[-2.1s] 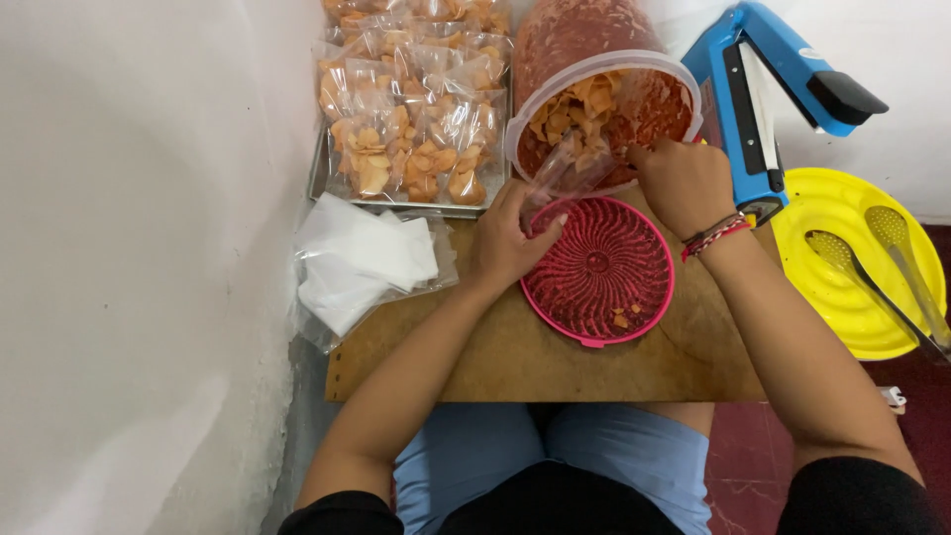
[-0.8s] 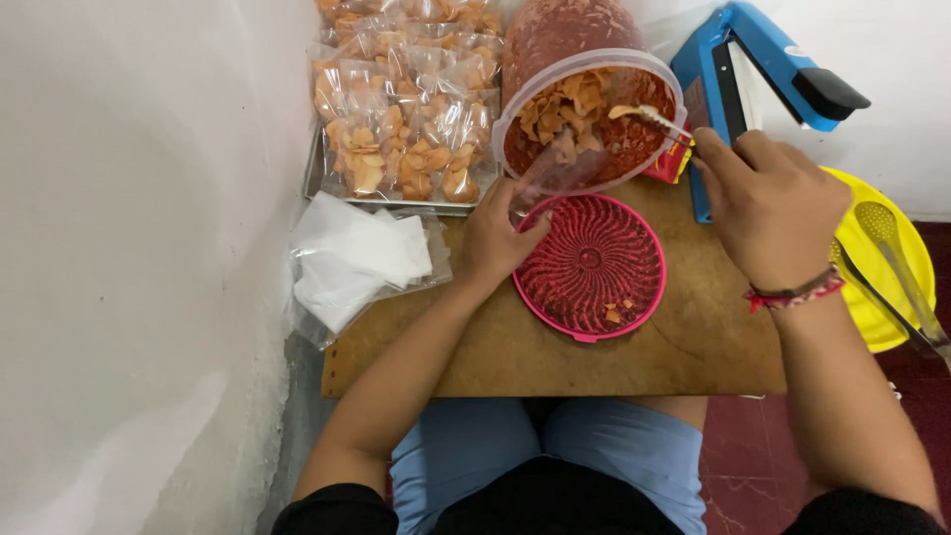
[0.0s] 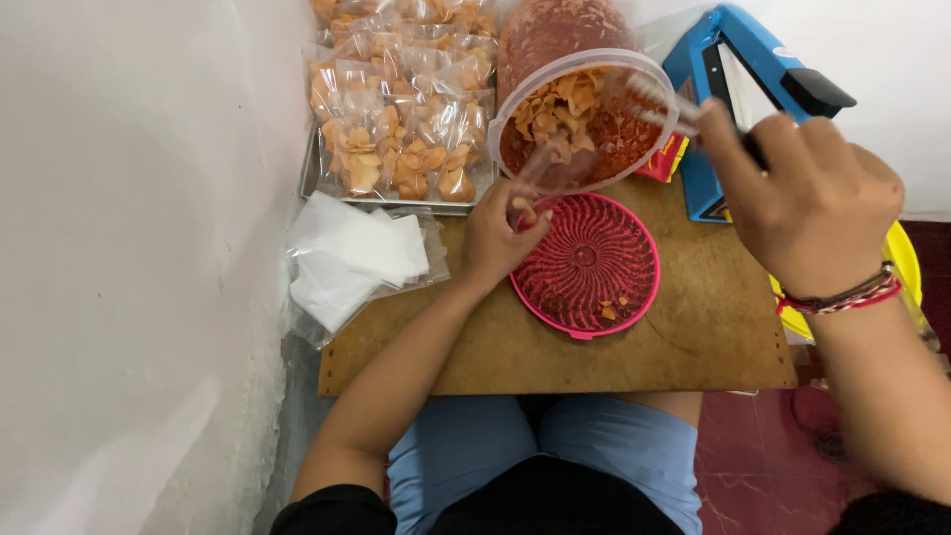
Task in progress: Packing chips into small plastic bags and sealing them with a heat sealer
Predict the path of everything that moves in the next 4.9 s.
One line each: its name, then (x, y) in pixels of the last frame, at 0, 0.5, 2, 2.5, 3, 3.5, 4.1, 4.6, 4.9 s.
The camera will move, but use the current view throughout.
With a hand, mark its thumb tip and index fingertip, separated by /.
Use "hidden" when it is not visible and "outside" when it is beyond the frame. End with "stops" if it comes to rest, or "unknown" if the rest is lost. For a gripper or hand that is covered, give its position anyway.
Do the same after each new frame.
small clear plastic bag: (544, 178) (533, 170) (534, 168) (543, 175) (562, 188) (570, 200) (572, 203) (566, 198) (556, 188)
black-handled metal tongs: (691, 119) (585, 121) (596, 126) (672, 159) (702, 169) (692, 163) (651, 160) (721, 127) (756, 207)
left hand: (542, 219)/(532, 198) (543, 208)/(521, 195) (538, 206)/(518, 193) (536, 215)/(524, 191) (543, 229)/(536, 206) (546, 243)/(545, 218) (561, 254)/(553, 224) (570, 250)/(540, 224) (557, 230)/(538, 212)
right hand: (728, 126)/(711, 102) (600, 142)/(619, 126) (594, 145)/(605, 132) (697, 181)/(684, 167) (743, 186)/(712, 181) (732, 166)/(712, 172) (697, 146)/(693, 145) (759, 142)/(738, 137) (772, 221)/(763, 188)

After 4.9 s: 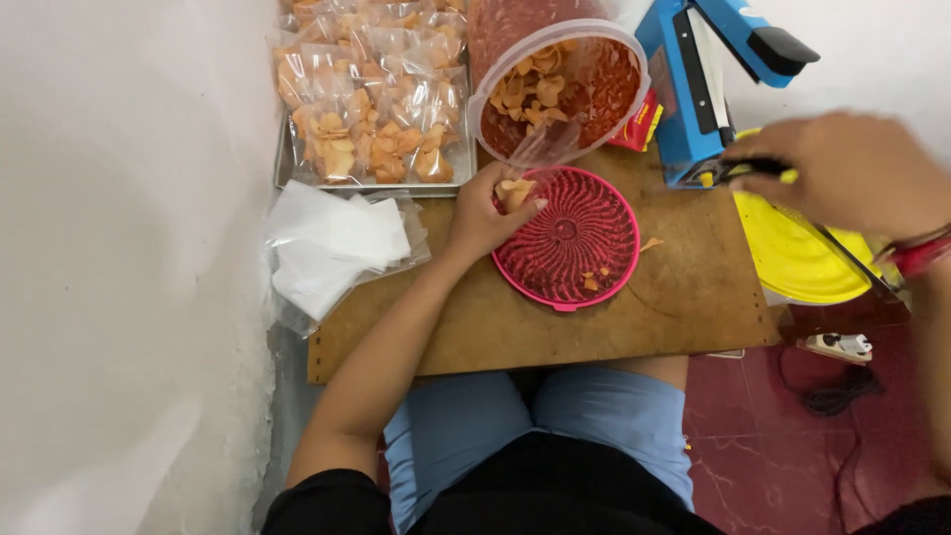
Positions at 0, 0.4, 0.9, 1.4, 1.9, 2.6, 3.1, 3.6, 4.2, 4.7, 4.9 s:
small clear plastic bag: (535, 163) (539, 170) (547, 174) (548, 177) (548, 180) (552, 181) (556, 188) (551, 184) (540, 165) (544, 184) (546, 185)
black-handled metal tongs: (731, 171) (694, 232) (688, 236) (697, 243) (705, 247) (697, 272) (726, 229) (654, 169) (640, 134) hidden hidden
small triangular chip: (651, 244) (651, 244) (651, 244) (648, 261) (645, 271) (645, 271) (663, 213) (585, 147) (530, 180) (537, 190) (538, 190)
left hand: (539, 206)/(518, 189) (540, 210)/(520, 192) (547, 212)/(527, 199) (545, 215)/(525, 200) (545, 215)/(526, 198) (547, 216)/(528, 199) (551, 222)/(531, 203) (551, 227)/(531, 205) (541, 209)/(517, 193) (549, 220)/(523, 197) (547, 219)/(523, 198)
right hand: (746, 183)/(737, 152) (718, 239)/(709, 214) (716, 241)/(702, 228) (733, 244)/(718, 237) (742, 251)/(721, 241) (724, 291)/(709, 264) (754, 249)/(744, 218) (668, 196)/(669, 159) (647, 158)/(660, 130) (561, 86)/(558, 79) (555, 79)/(550, 68)

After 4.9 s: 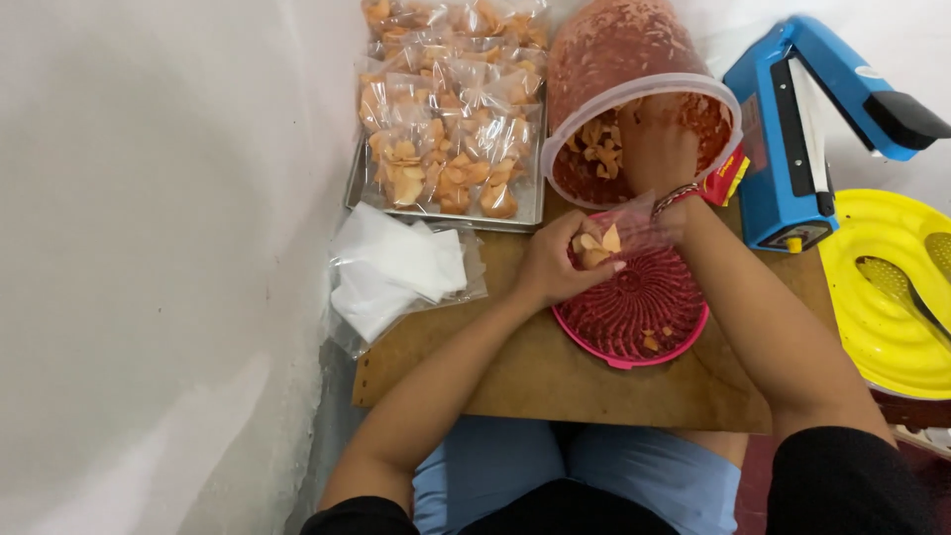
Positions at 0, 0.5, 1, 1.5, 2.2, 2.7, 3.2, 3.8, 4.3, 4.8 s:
small clear plastic bag: (621, 235) (622, 231) (617, 219) (613, 212) (610, 215) (608, 219) (624, 242) (628, 244) (593, 227) (617, 225)
black-handled metal tongs: hidden hidden (690, 163) (797, 194) (768, 198) (756, 213) (753, 294) (800, 286) (758, 286) (771, 226)
large oval chip: hidden hidden (632, 143) (710, 154) (673, 164) (663, 181) (665, 243) (638, 249) (589, 233) (618, 224)
small orange chip: hidden hidden hidden (766, 142) (721, 147) (703, 164) (709, 241) (681, 280) stops
left hand: (618, 270)/(594, 245) (614, 270)/(593, 245) (612, 258)/(590, 238) (605, 255)/(581, 235) (620, 257)/(586, 239) (620, 254)/(585, 237) (596, 272)/(582, 242) (589, 269)/(577, 241) (619, 273)/(620, 233) (628, 267)/(591, 236)
right hand: (639, 122)/(636, 110) (665, 138)/(658, 128) (709, 185)/(703, 163) (810, 232)/(799, 211) (784, 230)/(781, 197) (778, 244)/(777, 208) (772, 327)/(773, 295) (818, 321)/(818, 283) (771, 318)/(775, 292) (713, 259)/(744, 227)

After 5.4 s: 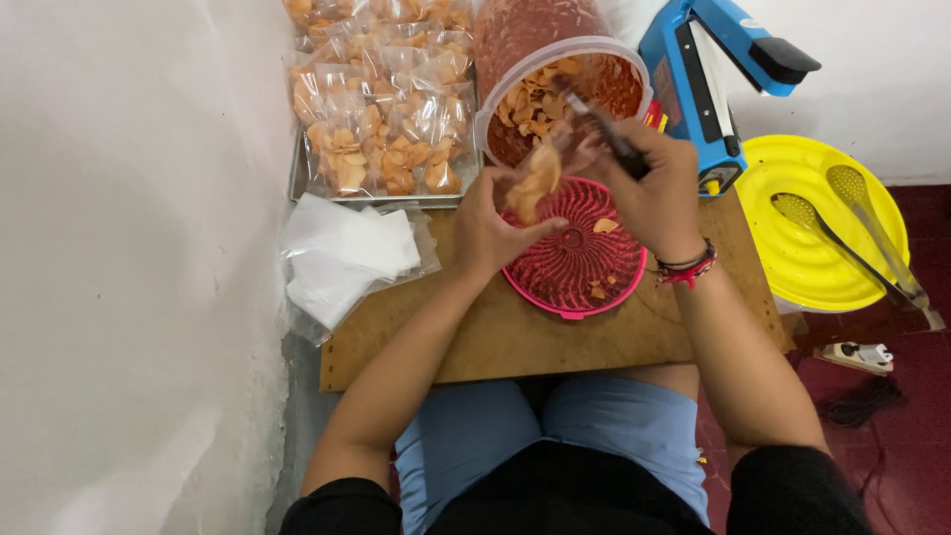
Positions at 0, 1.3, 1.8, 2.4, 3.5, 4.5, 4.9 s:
small clear plastic bag: (542, 171) (532, 165) (538, 171) (549, 181) (560, 212) (524, 173) (508, 168)
black-handled metal tongs: (606, 131) (644, 124) (652, 248) (644, 246) (684, 178) (633, 178) (635, 213)
large oval chip: (544, 168) (532, 171) (538, 174) (550, 184) (564, 209) (522, 177) (507, 164)
small orange chip: (605, 226) (605, 226) (605, 226) (606, 219) (613, 151) hidden hidden
left hand: (563, 221)/(514, 180) (538, 204)/(536, 193) (547, 199)/(539, 200) (550, 211)/(548, 200) (563, 257)/(548, 219) (545, 216)/(528, 186) (525, 187)/(514, 186)
right hand: (593, 152)/(594, 144) (656, 153)/(653, 119) (649, 264)/(666, 244) (647, 260)/(656, 247) (685, 191)/(706, 170) (635, 194)/(655, 167) (646, 214)/(662, 208)

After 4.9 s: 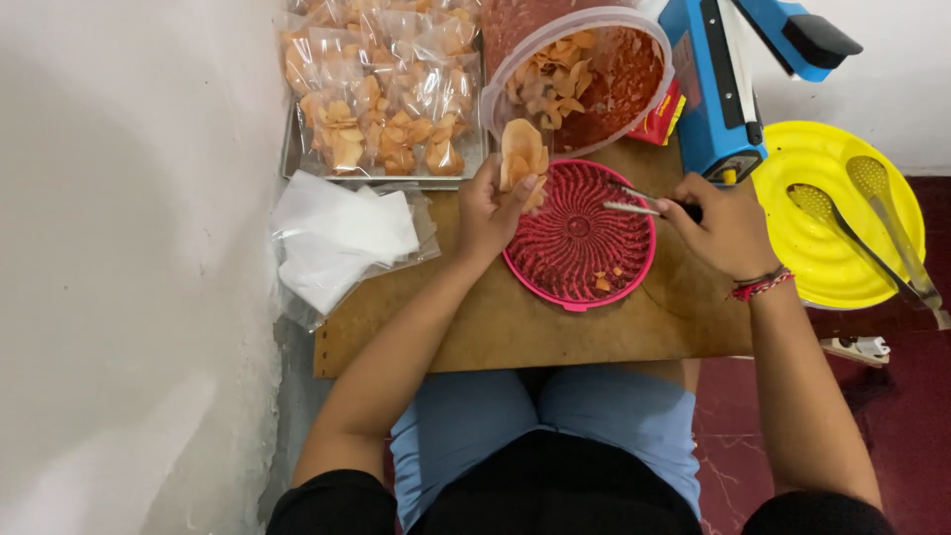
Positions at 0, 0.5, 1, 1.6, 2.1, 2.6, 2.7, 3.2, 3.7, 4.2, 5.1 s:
small clear plastic bag: (523, 152) (553, 164) (561, 204) (557, 209) (550, 208) (546, 208) (550, 209) (564, 219) (574, 213) (572, 220) (720, 173)
black-handled metal tongs: (654, 205) (653, 234) (677, 232) stops
large oval chip: (522, 147) (553, 168) (561, 191) (555, 196) (549, 195) (547, 196) (551, 197) (562, 211) (568, 210) (568, 217) (710, 166)
left hand: (540, 174)/(528, 172) (564, 192)/(552, 177) (570, 202)/(559, 162) (541, 168)/(563, 157) (529, 164)/(550, 162) (525, 164)/(544, 157) (532, 163)/(550, 156) (553, 189)/(553, 180) (555, 187)/(557, 182) (558, 191)/(560, 193) (694, 147)/(689, 147)
right hand: (663, 206)/(680, 200) (657, 226)/(671, 220) (583, 173)/(575, 168) (584, 172)/(572, 174) (620, 148)/(589, 151) (608, 158)/(584, 180) (573, 179)/(569, 173) (576, 179)/(576, 183) (750, 177)/(761, 177) (735, 192)/(741, 205) (844, 175)/(807, 172)

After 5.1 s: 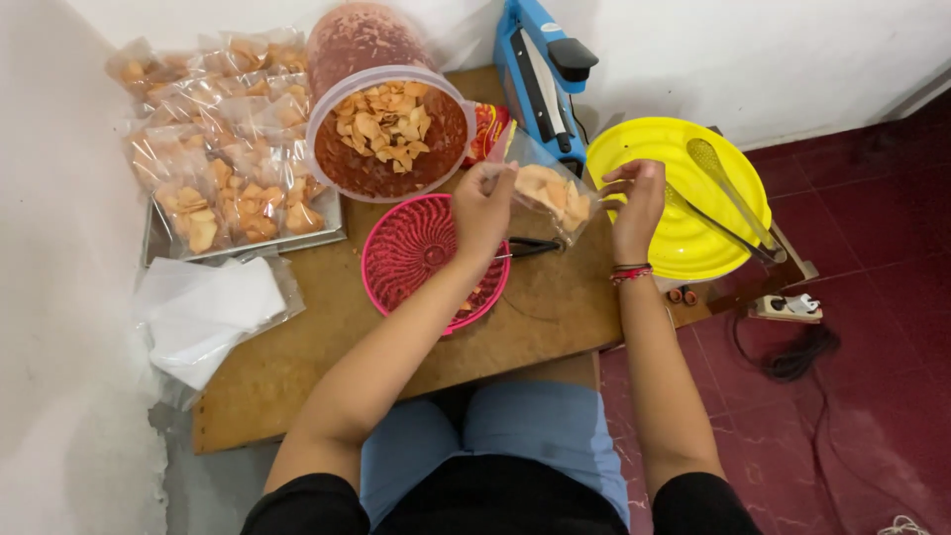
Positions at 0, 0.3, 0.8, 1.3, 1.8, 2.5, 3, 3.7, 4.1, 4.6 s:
small clear plastic bag: (547, 187) (563, 176) (582, 121) (585, 110) (586, 108) (582, 113) (583, 107) (582, 107) stops
large oval chip: (536, 183) (560, 173) hidden hidden hidden hidden hidden hidden hidden hidden
left hand: (515, 169)/(514, 170) (536, 166)/(535, 170) (529, 88)/(528, 54) (526, 124)/(550, 48) (539, 152)/(533, 119) (541, 104)/(532, 119) (535, 96)/(535, 124) (540, 119)/(531, 120) (539, 125)/(527, 122) (535, 125)/(535, 133)
right hand: (653, 165)/(629, 168) (604, 176)/(615, 167) (627, 109)/(639, 95) (621, 98)/(627, 79) (625, 98)/(625, 86) (622, 97)/(623, 97) (625, 94)/(619, 89) (624, 95)/(625, 90) (617, 99)/(630, 99) (615, 100)/(631, 95)

